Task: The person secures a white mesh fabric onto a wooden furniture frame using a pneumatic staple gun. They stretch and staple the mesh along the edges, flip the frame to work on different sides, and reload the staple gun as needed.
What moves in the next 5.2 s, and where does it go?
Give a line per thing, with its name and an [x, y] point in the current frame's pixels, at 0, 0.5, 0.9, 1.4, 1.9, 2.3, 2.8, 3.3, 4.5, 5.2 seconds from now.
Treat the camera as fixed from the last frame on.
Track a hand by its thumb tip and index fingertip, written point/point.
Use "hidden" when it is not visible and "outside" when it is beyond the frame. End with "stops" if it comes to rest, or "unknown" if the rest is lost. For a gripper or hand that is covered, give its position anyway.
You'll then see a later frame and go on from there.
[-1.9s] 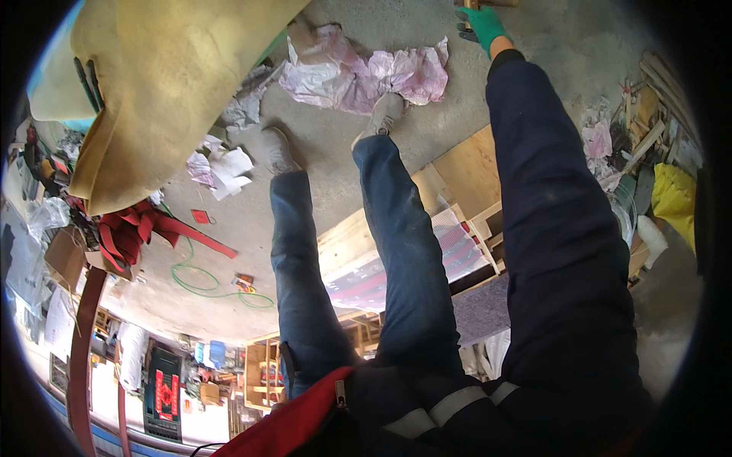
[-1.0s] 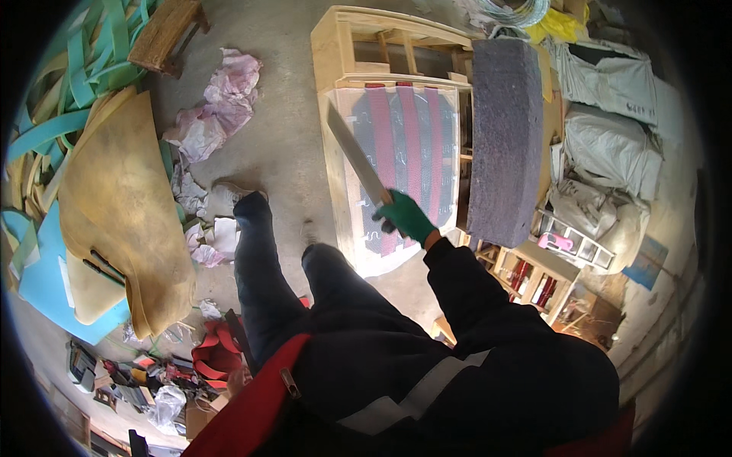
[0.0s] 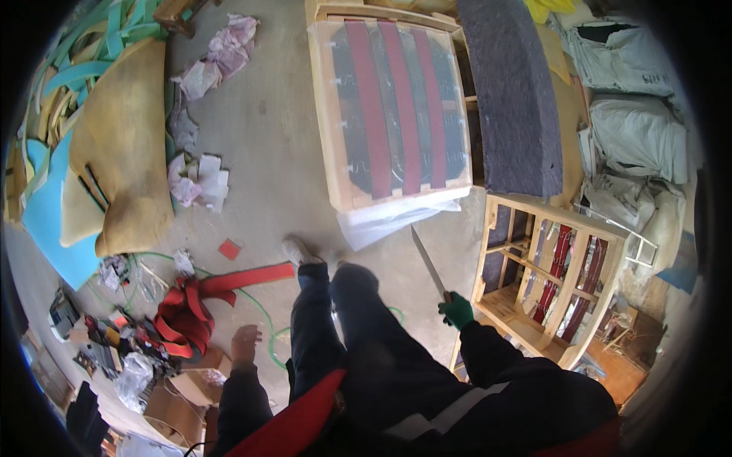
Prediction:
long broad knife with wooden handle: [431, 268] [435, 242] [411, 227] [372, 221] [346, 219] [350, 217] [413, 201] [419, 196] [459, 191] [478, 191]
roll of white mesh fabric: [395, 221] [395, 221] [385, 220] [386, 217] [389, 213] [392, 212] [401, 209] stops
left hand: [252, 330]/[255, 328] [320, 292]/[317, 291] [342, 215]/[337, 214] [342, 217]/[348, 220] [344, 222]/[350, 227] [341, 225]/[347, 229] [343, 258]/[349, 263] [359, 288]/[367, 293] [355, 310]/[362, 311] [340, 308]/[345, 309]
right hand: [440, 305]/[442, 300] [462, 269]/[462, 265] [447, 255]/[446, 246] [411, 230]/[409, 218] [381, 213]/[379, 205] [378, 209]/[377, 198] [443, 196]/[444, 189] [442, 194]/[440, 185] [488, 194]/[489, 188] [500, 198]/[501, 196]

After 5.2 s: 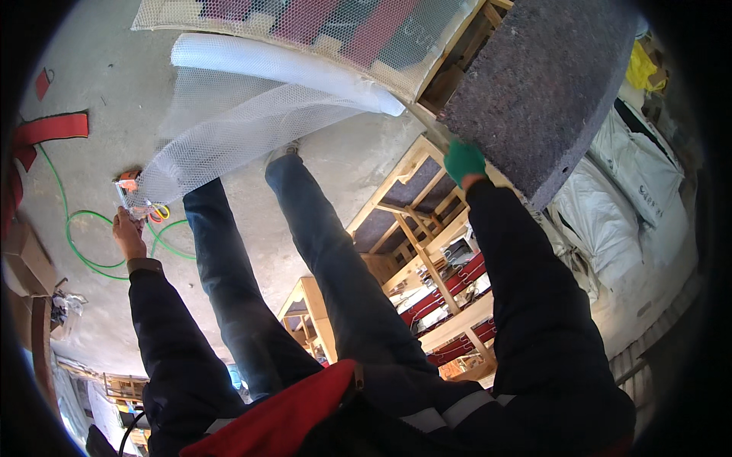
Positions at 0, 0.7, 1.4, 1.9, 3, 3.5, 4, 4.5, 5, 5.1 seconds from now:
long broad knife with wooden handle: [421, 117] [370, 191] [147, 217] [34, 276] hidden hidden hidden hidden hidden hidden
roll of white mesh fabric: [288, 74] [286, 93] stops
left hand: [121, 206]/[128, 210] [183, 150]/[182, 133] [176, 236]/[195, 236] [121, 342]/[124, 325] [179, 351]/[180, 332] [251, 299]/[239, 271] [88, 168]/[86, 150] [16, 272]/[18, 261] unknown
right hand: [447, 152]/[451, 151] [396, 240]/[398, 228] [190, 278]/[196, 249] [54, 296]/[59, 284] [12, 248]/[12, 242] [105, 364]/[103, 357] [271, 384]/[268, 374] [353, 350]/[348, 336] [355, 319]/[328, 230] [274, 116]/[262, 70]

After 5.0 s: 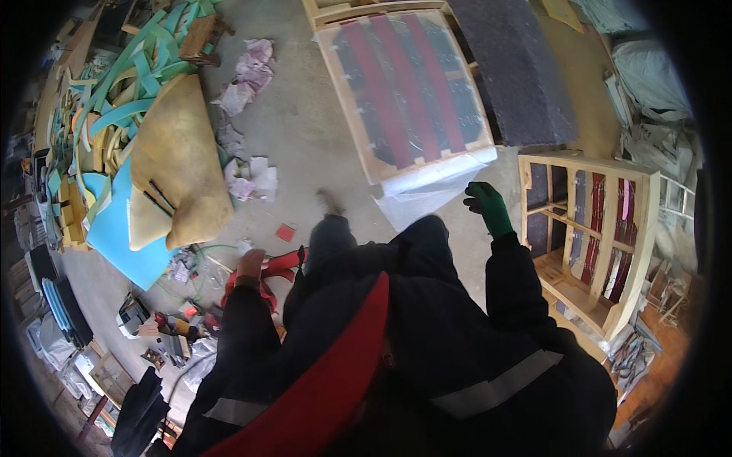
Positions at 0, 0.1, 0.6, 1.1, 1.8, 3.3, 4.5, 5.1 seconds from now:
wooden sofa frame with red webbing: [435, 80] [435, 80] [435, 80] [435, 80] [407, 62] [543, 52] [559, 49] [527, 59]
left hand: [262, 257]/[263, 256] [244, 237]/[249, 238] [239, 132]/[238, 136] [307, 23]/[309, 18] [326, 6]/[316, 8] outside [614, 55]/[614, 56] [645, 183]/[647, 175]
right hand: [474, 190]/[469, 187] [457, 175]/[452, 174] [392, 156]/[392, 161] [347, 124]/[344, 128] [197, 139]/[192, 144] [383, 59]/[375, 63] [411, 186]/[406, 185] [433, 185]/[425, 180]

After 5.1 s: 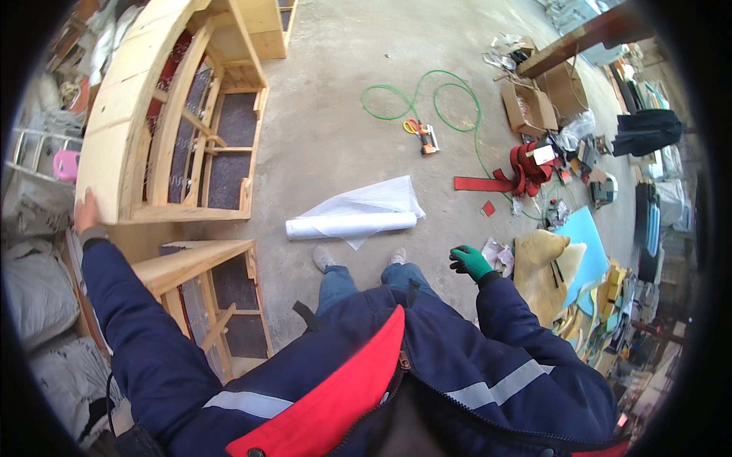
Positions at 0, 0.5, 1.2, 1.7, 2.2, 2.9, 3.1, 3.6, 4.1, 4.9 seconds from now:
wooden sofa frame with red webbing: [177, 120] [177, 137] [224, 118] [256, 170] hidden hidden hidden hidden hidden [249, 114]
scissors with yellow and orange handles: [413, 128] [413, 128] [413, 128] [409, 126] [394, 144] [407, 143] [460, 152] hidden hidden hidden
orange pneumatic staple gun: [428, 139] [428, 139] [428, 139] [428, 139] [426, 139] [426, 140] [426, 140] [426, 140] [425, 140] [486, 215]
green air hose: [440, 101] [440, 101] [440, 101] [440, 101] [440, 101] [440, 101] [440, 101] [440, 101] [459, 120] [464, 109]
left hand: [90, 189]/[80, 199] [74, 198]/[73, 212] [97, 227]/[82, 241] [372, 195]/[361, 204] unknown
right hand: [453, 251]/[451, 254] [476, 249]/[475, 253] [449, 158]/[448, 162] [407, 132]/[410, 128] [413, 136]/[415, 132] [417, 148]/[416, 148] [470, 158]/[467, 160] [444, 158]/[443, 158] [420, 143]/[422, 142] [550, 308]/[555, 310]

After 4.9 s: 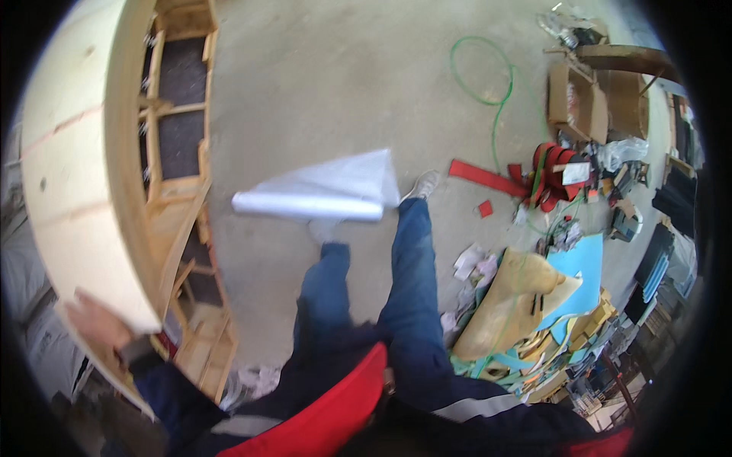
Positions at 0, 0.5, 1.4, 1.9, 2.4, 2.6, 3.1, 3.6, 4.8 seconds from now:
roll of white mesh fabric: [311, 201] [311, 201] [311, 201] [311, 201] [311, 201] [311, 201] [311, 201] [311, 201] [311, 261]
wooden sofa frame with red webbing: [120, 149] [124, 146] [159, 128] [196, 89] [247, 82] [291, 100] stops
orange pneumatic staple gun: [465, 243] [476, 349] [467, 350] hidden hidden hidden [508, 347] [396, 363] [440, 304]
green air hose: [486, 86] [501, 165] [501, 161] [498, 163] [509, 188] [517, 187] [532, 251] [477, 298] [485, 205]
left hand: [83, 289]/[67, 298] [77, 274]/[65, 289] [140, 274]/[112, 298] [210, 259]/[163, 282] [376, 253]/[344, 237] [411, 299]/[400, 280] [478, 369]/[471, 357] [383, 366]/[387, 353] [311, 278]/[310, 275]
right hand: [489, 374]/[494, 377] [462, 343]/[463, 344] [467, 341]/[468, 342] [466, 347]/[467, 348] [474, 368]/[475, 369] [481, 379]/[481, 381] [509, 350]/[506, 347] [403, 374]/[395, 366] [445, 318]/[449, 310]

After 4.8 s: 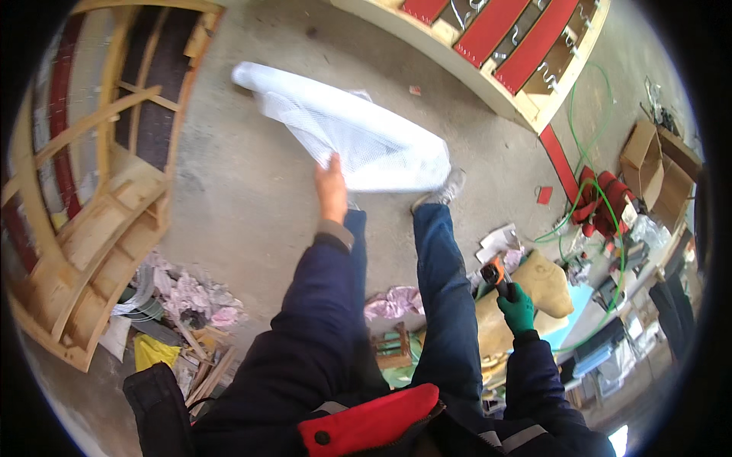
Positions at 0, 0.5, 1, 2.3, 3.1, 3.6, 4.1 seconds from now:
roll of white mesh fabric: [345, 128] [392, 246] [561, 383] [624, 198] [616, 0] outside outside
orange pneumatic staple gun: [500, 278] [515, 294] [539, 300] [650, 264] hidden hidden hidden
green air hose: [589, 183] [621, 186] [623, 183] [651, 148] [657, 58] hidden hidden
left hand: [334, 153]/[330, 151] [381, 208]/[362, 198] [655, 347]/[638, 297] unknown
right hand: [500, 299]/[506, 290] [518, 323]/[520, 314] [535, 325]/[537, 318] [649, 280]/[648, 277] unknown

